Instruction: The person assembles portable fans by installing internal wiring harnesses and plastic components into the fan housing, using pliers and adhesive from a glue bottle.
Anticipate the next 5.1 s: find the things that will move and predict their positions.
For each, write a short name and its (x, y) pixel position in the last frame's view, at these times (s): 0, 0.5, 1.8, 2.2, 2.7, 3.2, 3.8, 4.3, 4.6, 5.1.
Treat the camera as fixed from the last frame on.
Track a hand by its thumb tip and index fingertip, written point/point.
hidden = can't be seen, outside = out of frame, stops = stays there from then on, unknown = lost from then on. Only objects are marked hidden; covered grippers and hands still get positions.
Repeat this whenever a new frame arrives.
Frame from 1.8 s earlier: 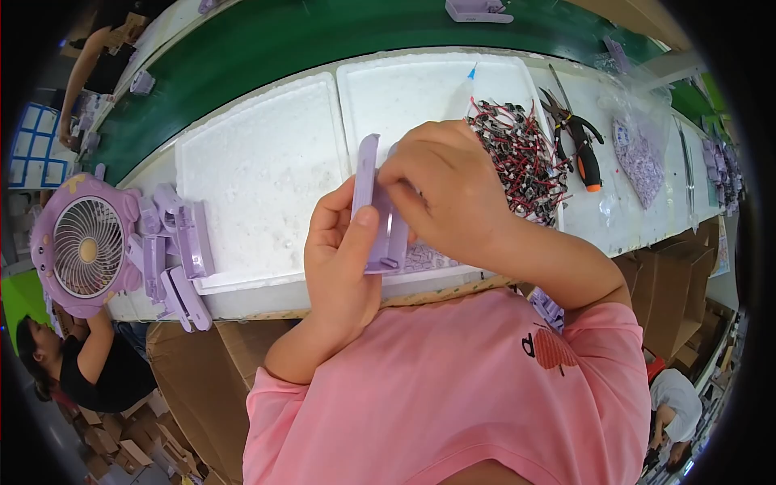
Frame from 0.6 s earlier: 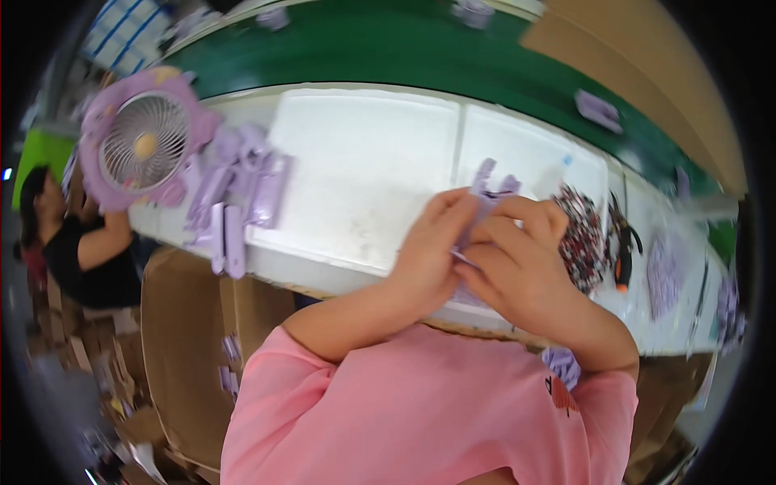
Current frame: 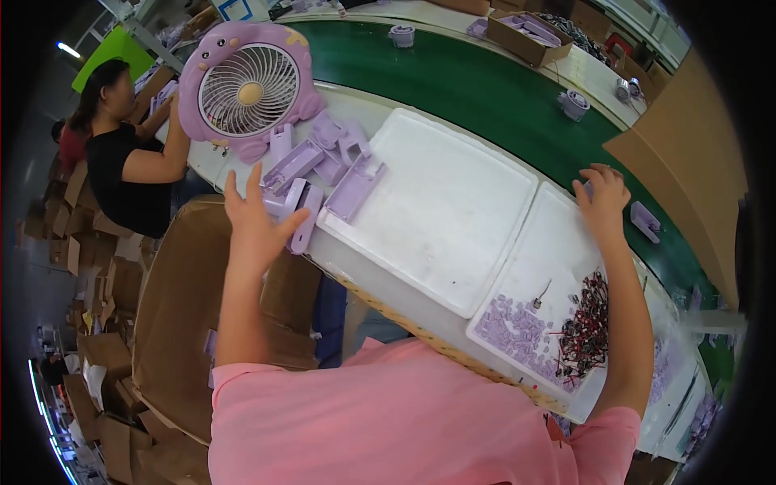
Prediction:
purple fan handle housing: (587, 190) (622, 206) stops
purple fan handle housing: hidden hidden hidden hidden hidden (366, 141) (364, 159) (442, 117) (542, 224) (521, 230)
purple fan handle housing: (327, 131) (327, 131) (357, 98) (415, 112) (478, 177) (437, 159) hidden hidden hidden hidden
purple fan handle housing: (354, 143) (354, 143) (366, 149) (408, 156) hidden hidden hidden hidden hidden hidden
purple fan handle housing: (354, 190) (354, 190) (370, 205) (405, 206) (405, 206) hidden hidden hidden hidden hidden
bunch of purple fan housings: (298, 198) (298, 199) (307, 192) (306, 187) (371, 173) (437, 203) stops
purple fan handle housing: (280, 143) (280, 143) (280, 143) (280, 143) (280, 143) (280, 143) (305, 133) (369, 118) (437, 154) (472, 174)
left hand: (302, 214)/(253, 165) (318, 220)/(285, 170) (321, 214)/(299, 171) (318, 210)/(294, 171) (370, 220)/(361, 163) (402, 187)/(386, 132) (323, 153)/(307, 129) (378, 150)/(363, 116) (441, 177)/(434, 143) (445, 217)/(449, 195)
right hand: (581, 185)/(584, 174) (369, 160)/(380, 118) (360, 118)/(370, 116) (437, 115)/(426, 129) (491, 208)/(494, 202) (525, 270)/(531, 239) (357, 144)/(366, 132) (457, 111)/(462, 109) (563, 212)/(564, 210) (594, 295)/(598, 285)

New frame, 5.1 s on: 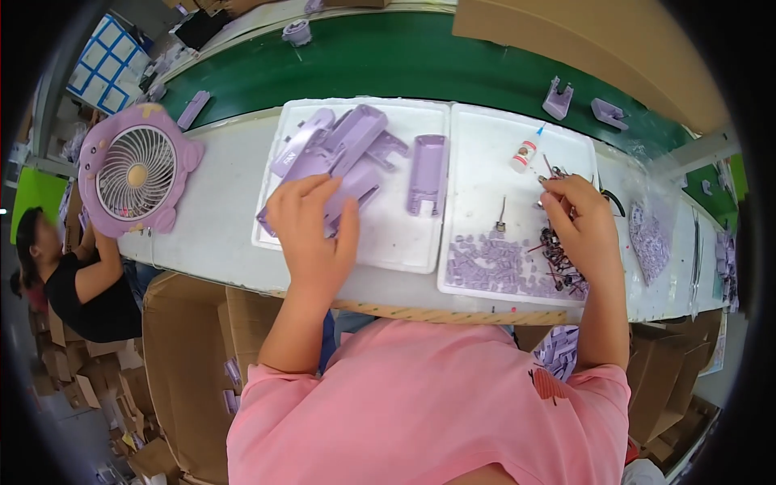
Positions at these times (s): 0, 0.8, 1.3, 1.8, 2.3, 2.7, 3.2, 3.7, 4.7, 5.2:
purple fan handle housing: (427, 173) (429, 209) (435, 260) (408, 275) (427, 271) (429, 262) (450, 265) (455, 250) (443, 257) (455, 261)
glue bottle with blue nozzle: (526, 152) (526, 152) (526, 152) (526, 152) (526, 152) (526, 152) (526, 152) (526, 152) (526, 152) (560, 142)
tiny purple plastic piece: hidden hidden hidden hidden hidden (463, 237) (466, 222) (457, 234) hidden hidden
left hand: (341, 201)/(330, 179) (418, 228)/(392, 168) (404, 241)/(416, 197) (363, 250)/(410, 221) (406, 263)/(427, 233) (421, 270)/(425, 223) (435, 271)/(445, 223) (454, 302)/(452, 224) (444, 268)/(447, 217) (450, 273)/(458, 217)
right hand: (548, 201)/(549, 188) (516, 249)/(515, 238) (476, 250)/(480, 244) (467, 248)/(473, 244) (464, 252)/(469, 248) (468, 245)/(473, 235) (476, 235)/(482, 223) (467, 249)/(478, 242) (535, 167)/(525, 149) (542, 140)/(552, 124)

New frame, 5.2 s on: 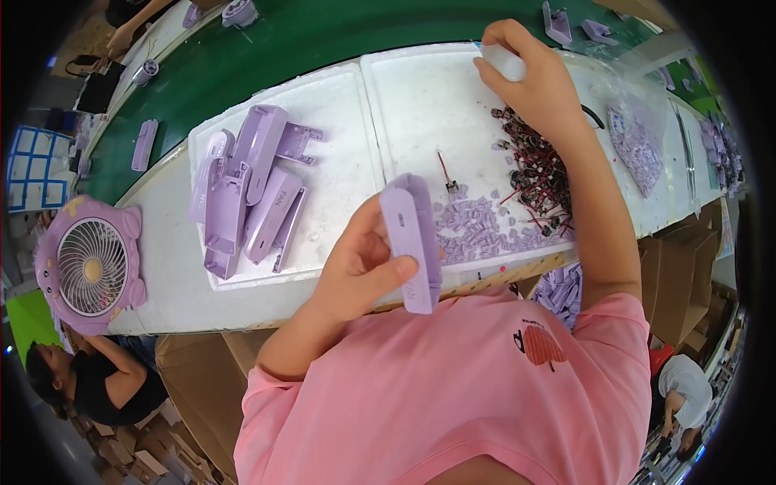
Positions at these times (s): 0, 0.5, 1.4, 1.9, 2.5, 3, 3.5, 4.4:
purple fan handle housing: (411, 244) (425, 234) (400, 233) (430, 238) (427, 243) (395, 237) (353, 223) (378, 226)
glue bottle with blue nozzle: (502, 61) (462, 49) (488, 30) (552, 160) (536, 166) (472, 64) (455, 73) (455, 73)
left hand: (408, 261)/(402, 188) (426, 249)/(419, 183) (392, 236)/(394, 187) (430, 250)/(414, 183) (425, 258)/(416, 187) (351, 229)/(349, 167) (351, 268)/(344, 164) (374, 242)/(406, 187)
right hand: (479, 63)/(486, 42) (444, 54)/(440, 31) (450, 32)/(440, 26) (512, 170)/(484, 158) (488, 173)/(474, 168) (453, 72)/(446, 49) (464, 180)/(440, 176) (448, 197)/(449, 186)

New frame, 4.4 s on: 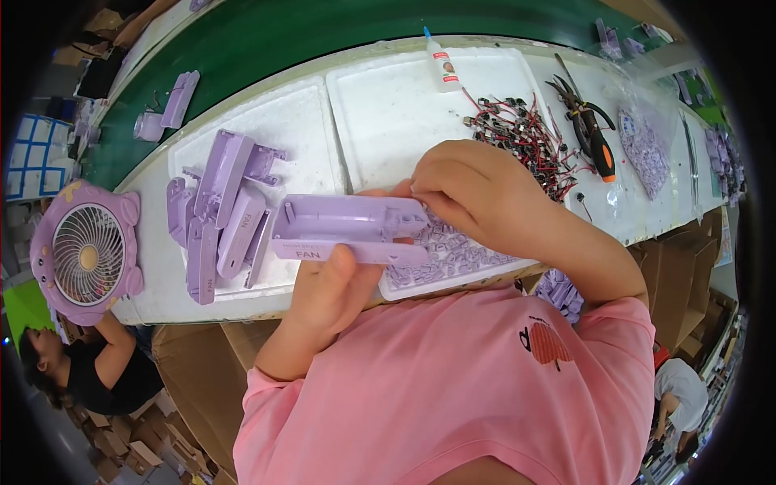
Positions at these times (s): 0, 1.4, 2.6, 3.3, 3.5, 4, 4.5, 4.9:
purple fan handle housing: (349, 229) (308, 215) (343, 280) (352, 275) (362, 282) (359, 234) (328, 206) (334, 207)
glue bottle with blue nozzle: (441, 64) (441, 64) (441, 64) (441, 64) (441, 64) (441, 64) (458, 64) (497, 168)
left hand: (340, 247)/(383, 187) (281, 228)/(337, 175) (306, 294)/(385, 234) (416, 307)/(375, 214) (424, 306)/(377, 213) (383, 264)/(368, 193) (322, 226)/(350, 163) (339, 247)/(356, 163)
right hand: (430, 198)/(430, 186) (449, 215)/(443, 203) (427, 237)/(417, 228) (410, 239)/(408, 233) (409, 232)/(409, 223) (433, 169)/(444, 165) (432, 76)/(423, 61) (435, 213)/(421, 185)

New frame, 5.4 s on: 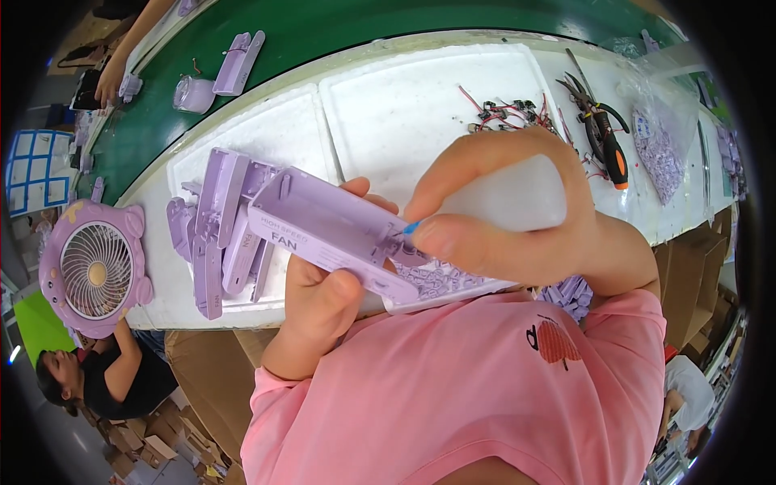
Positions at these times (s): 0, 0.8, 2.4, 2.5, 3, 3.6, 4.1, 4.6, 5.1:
purple fan handle housing: (336, 234) (333, 236) (379, 242) (379, 242) (382, 241) (381, 213) (381, 199) (393, 205) (388, 200)
glue bottle with blue nozzle: (501, 200) (486, 197) (478, 69) stops
small black component with red wires: hidden hidden (382, 205) (382, 205) (384, 203) (384, 179) (385, 162) stops
left hand: (342, 280)/(352, 180) (341, 282)/(356, 184) (343, 254)/(352, 185) (345, 255)/(352, 186) (352, 257)/(358, 188) (355, 219)/(365, 163) (327, 197)/(364, 153) (355, 208)/(369, 156) (347, 200)/(371, 155)
right hand: (433, 251)/(419, 220) (417, 244)/(411, 219) (400, 200)/(405, 189) (399, 199)/(405, 189) (402, 200)/(408, 188) (394, 192)/(393, 179) (415, 183)/(413, 153) (406, 165)/(386, 125) (415, 165)/(384, 97)

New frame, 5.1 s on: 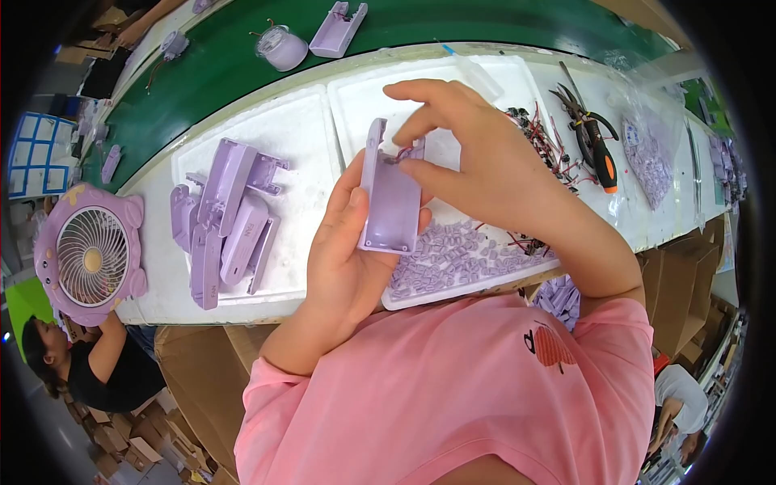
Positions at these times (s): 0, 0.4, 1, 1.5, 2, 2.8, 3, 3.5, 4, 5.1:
purple fan handle housing: (392, 192) (399, 197) (400, 198) (392, 196) (382, 161) (513, 7) stops
purple fan handle housing: (227, 184) (227, 184) (227, 184) (227, 184) (227, 184) (194, 189) (221, 183) (296, 242) (373, 254) (404, 251)
small black component with red wires: (395, 158) (397, 161) (398, 161) (398, 161) (361, 137) hidden hidden hidden hidden hidden
left hand: (355, 187)/(377, 150) (367, 194)/(382, 153) (373, 199)/(385, 152) (355, 191)/(383, 149) (357, 217)/(343, 160) (197, 213)/(169, 188) (203, 214)/(178, 181) (248, 243)/(250, 191) (320, 241)/(357, 185) (425, 303)/(381, 208)
right hand: (418, 159)/(394, 94) (413, 160)/(387, 115) (414, 161)/(383, 116) (417, 166)/(392, 107) (444, 215)/(432, 205) (419, 235)/(415, 213) (423, 262)/(423, 250) (420, 244)/(418, 229) (391, 209)/(388, 198) (416, 240)/(419, 224)

